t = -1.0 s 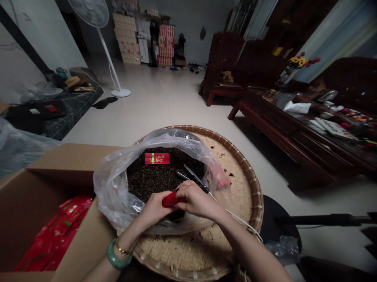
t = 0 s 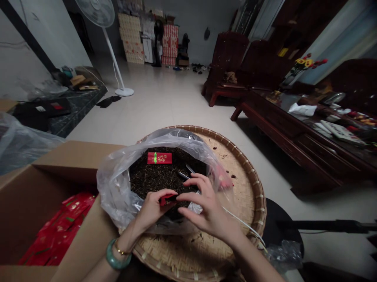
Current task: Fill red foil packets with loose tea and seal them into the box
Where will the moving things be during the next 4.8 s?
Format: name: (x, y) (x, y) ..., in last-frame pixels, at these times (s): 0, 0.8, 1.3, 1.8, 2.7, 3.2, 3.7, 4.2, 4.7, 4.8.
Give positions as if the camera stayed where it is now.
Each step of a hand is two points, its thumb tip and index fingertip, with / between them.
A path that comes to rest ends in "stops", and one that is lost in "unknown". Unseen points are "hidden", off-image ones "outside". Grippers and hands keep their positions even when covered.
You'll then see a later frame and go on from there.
red foil packet: (167, 200) (173, 205) (175, 204) (172, 205) (171, 208) (170, 203) (169, 205) (168, 204) (168, 203) (169, 200)
black handheld heat sealer: (190, 173) (190, 173) (190, 173) (190, 173) (182, 193) (186, 187) (182, 191) (183, 189) (183, 186) (188, 181)
left hand: (173, 203)/(177, 195) (179, 214)/(179, 203) (178, 219)/(173, 213) (182, 205)/(179, 199) (181, 209)/(179, 200) (180, 206)/(178, 200) stops
right hand: (181, 208)/(176, 199) (176, 196)/(180, 195) (169, 185)/(182, 195) (175, 180)/(178, 185) (183, 202)/(179, 188) (186, 194)/(183, 181) (183, 197)/(178, 187) (182, 197)/(179, 188) (183, 192)/(180, 183) (186, 188)/(184, 178)

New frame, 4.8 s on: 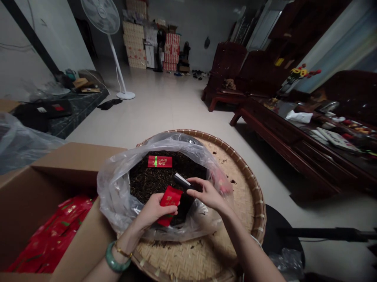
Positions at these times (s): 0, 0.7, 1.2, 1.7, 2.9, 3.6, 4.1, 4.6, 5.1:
red foil packet: (170, 204) (170, 208) (32, 208) hidden hidden hidden hidden hidden hidden
red foil packet: (160, 161) (160, 161) (160, 161) (164, 164) (173, 200) (168, 197) (169, 204) (169, 204) (162, 196)
black handheld heat sealer: (189, 185) (195, 188) (188, 186) (192, 178) (199, 185) stops
left hand: (180, 208)/(177, 203) (182, 216)/(178, 211) (161, 182)/(162, 170) (158, 167)/(159, 165) (178, 201)/(176, 202) (164, 191)/(169, 188) (163, 192)/(172, 194) (169, 209)/(173, 191) (162, 202)/(162, 189)
right hand: (187, 192)/(185, 182) (173, 187)/(175, 195) (185, 183)/(181, 188) (195, 185)/(196, 171) (183, 189)/(180, 189) (180, 197)/(176, 196) (178, 197)/(169, 206) (174, 195)/(165, 207) (181, 197)/(174, 185)

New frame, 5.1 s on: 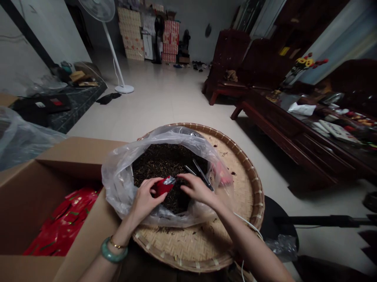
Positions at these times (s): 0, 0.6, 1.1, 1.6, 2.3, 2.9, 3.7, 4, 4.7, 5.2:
handful of loose tea leaves: hidden hidden (184, 185) (183, 187) (175, 193) (182, 189) (188, 191) (190, 190) stops
right hand: (182, 187)/(176, 177) (180, 194)/(172, 189) (183, 184)/(181, 177) (185, 177)/(178, 176) (172, 202)/(171, 193) (180, 186)/(177, 182) (188, 181)/(183, 179) (189, 178)/(187, 181) (191, 181)/(185, 178) (192, 180)/(185, 179)

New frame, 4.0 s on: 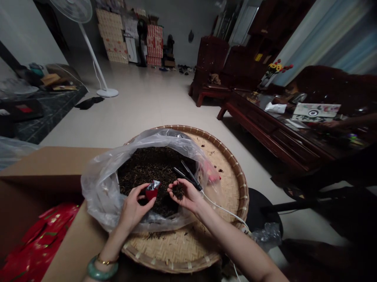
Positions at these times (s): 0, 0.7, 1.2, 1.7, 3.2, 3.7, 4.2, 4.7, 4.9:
red foil packet: (152, 190) (155, 193) (156, 193) (157, 196) (150, 194) (152, 194) stops
handful of loose tea leaves: (179, 191) (180, 190) (181, 191) (172, 193) (174, 193) (177, 189) (164, 186) (160, 187) (159, 188)
left hand: (153, 196)/(150, 185) (157, 198)/(154, 186) (157, 198)/(155, 187) (157, 200)/(158, 188) (153, 197)/(150, 184) (155, 198)/(153, 185) stops
right hand: (177, 179)/(176, 183) (180, 182)/(174, 180) (180, 181)/(173, 181) (176, 205)/(165, 193) (172, 199)/(169, 196) (175, 186)/(177, 182) (162, 193)/(160, 183) (160, 191)/(157, 187) (159, 194)/(160, 189)

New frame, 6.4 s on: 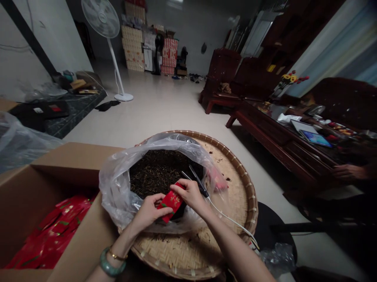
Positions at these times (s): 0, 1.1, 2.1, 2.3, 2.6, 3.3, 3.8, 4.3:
black handheld heat sealer: (197, 181) (191, 176) (182, 194) (182, 194) (187, 191) (184, 196) (187, 199) (192, 201)
left hand: (171, 210)/(171, 204) (175, 199)/(173, 197) (175, 217)/(173, 207) (174, 216)/(172, 206) (174, 214)/(172, 205) (173, 217)/(170, 209) stops
right hand: (171, 186)/(174, 191) (193, 184)/(194, 171) (182, 200)/(179, 195) (182, 201)/(178, 195) (187, 196)/(183, 190) (184, 203)/(181, 195) (188, 206)/(186, 196) (194, 205)/(189, 196)

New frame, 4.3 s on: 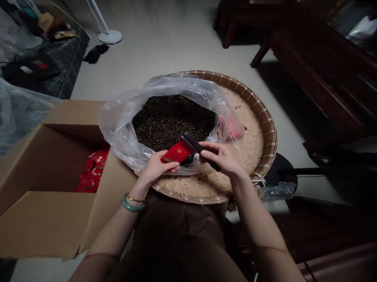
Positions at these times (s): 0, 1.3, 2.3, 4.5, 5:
red foil packet: (177, 154) (25, 160) hidden hidden hidden
black handheld heat sealer: (199, 149) (200, 144) (209, 149) stops
stack of empty red foil packets: (232, 128) (232, 128) (241, 114) (176, 163) (170, 144)
left hand: (181, 163)/(177, 157) (111, 153)/(117, 137) (167, 152)/(172, 150) (141, 200)/(142, 199) (171, 141)/(154, 131)
right hand: (200, 152)/(196, 145) (205, 136)/(199, 142) (234, 117)/(239, 116) (179, 168)/(178, 155) (181, 155)/(176, 139)

